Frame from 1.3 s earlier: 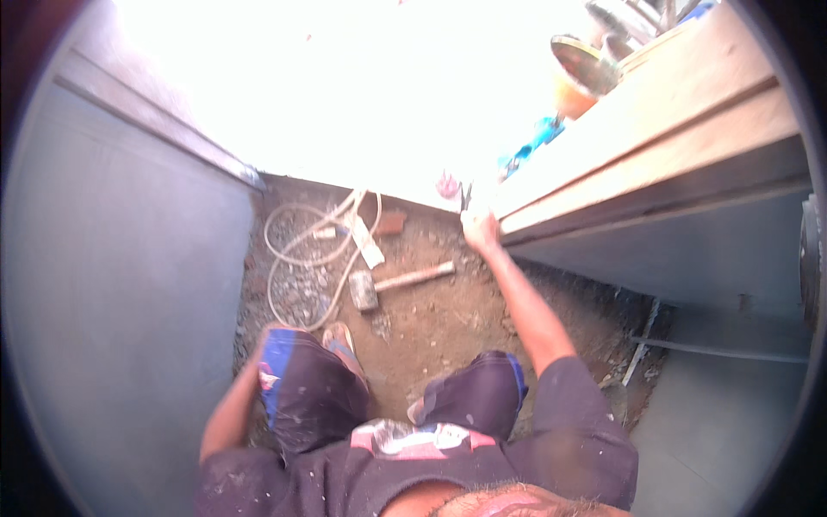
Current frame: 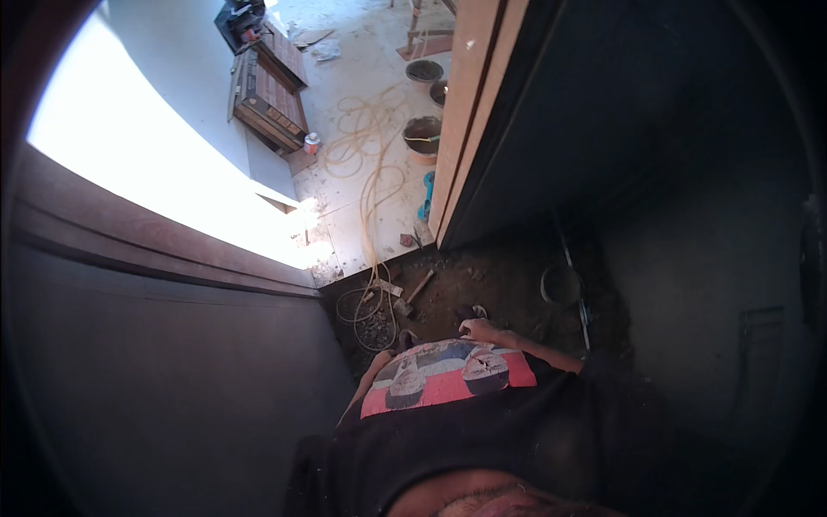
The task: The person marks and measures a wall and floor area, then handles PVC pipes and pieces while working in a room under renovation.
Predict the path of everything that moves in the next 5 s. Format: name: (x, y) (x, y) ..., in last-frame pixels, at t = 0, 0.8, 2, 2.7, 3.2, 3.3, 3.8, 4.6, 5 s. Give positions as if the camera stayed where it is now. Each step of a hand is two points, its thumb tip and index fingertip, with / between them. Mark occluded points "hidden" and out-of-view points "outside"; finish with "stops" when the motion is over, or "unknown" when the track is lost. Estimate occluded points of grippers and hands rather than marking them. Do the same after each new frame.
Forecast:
left hand: (398, 356)/(399, 357) (401, 386)/(411, 380) (411, 438)/(419, 421) (418, 455)/(425, 434) (421, 459)/(428, 436) (421, 457)/(429, 435) (419, 453)/(423, 427) (361, 384)/(365, 369) (331, 236)/(321, 225)
right hand: (460, 338)/(461, 331) (458, 376)/(455, 374) (514, 417)/(511, 412) (519, 432)/(516, 424) (528, 428)/(527, 431) (529, 418)/(533, 420) (505, 392)/(509, 393) (465, 298)/(468, 301) (423, 235)/(430, 237)

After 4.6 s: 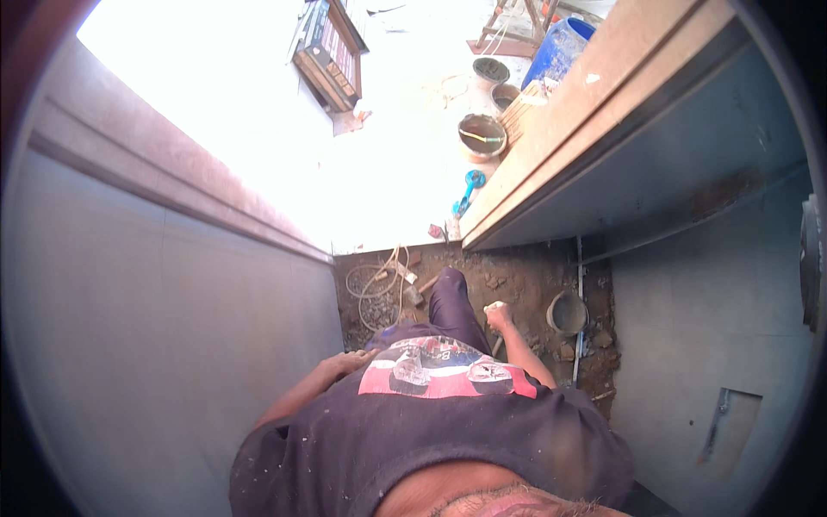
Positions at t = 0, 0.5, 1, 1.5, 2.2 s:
left hand: (370, 371)/(376, 357) (377, 217)/(367, 201) (344, 174)/(338, 178) (328, 115)/(325, 118) (349, 30)/(347, 33)
right hand: (484, 308)/(487, 312) (462, 237)/(467, 241) (456, 135)/(457, 140) (442, 89)/(447, 96) (445, 64)/(449, 72)

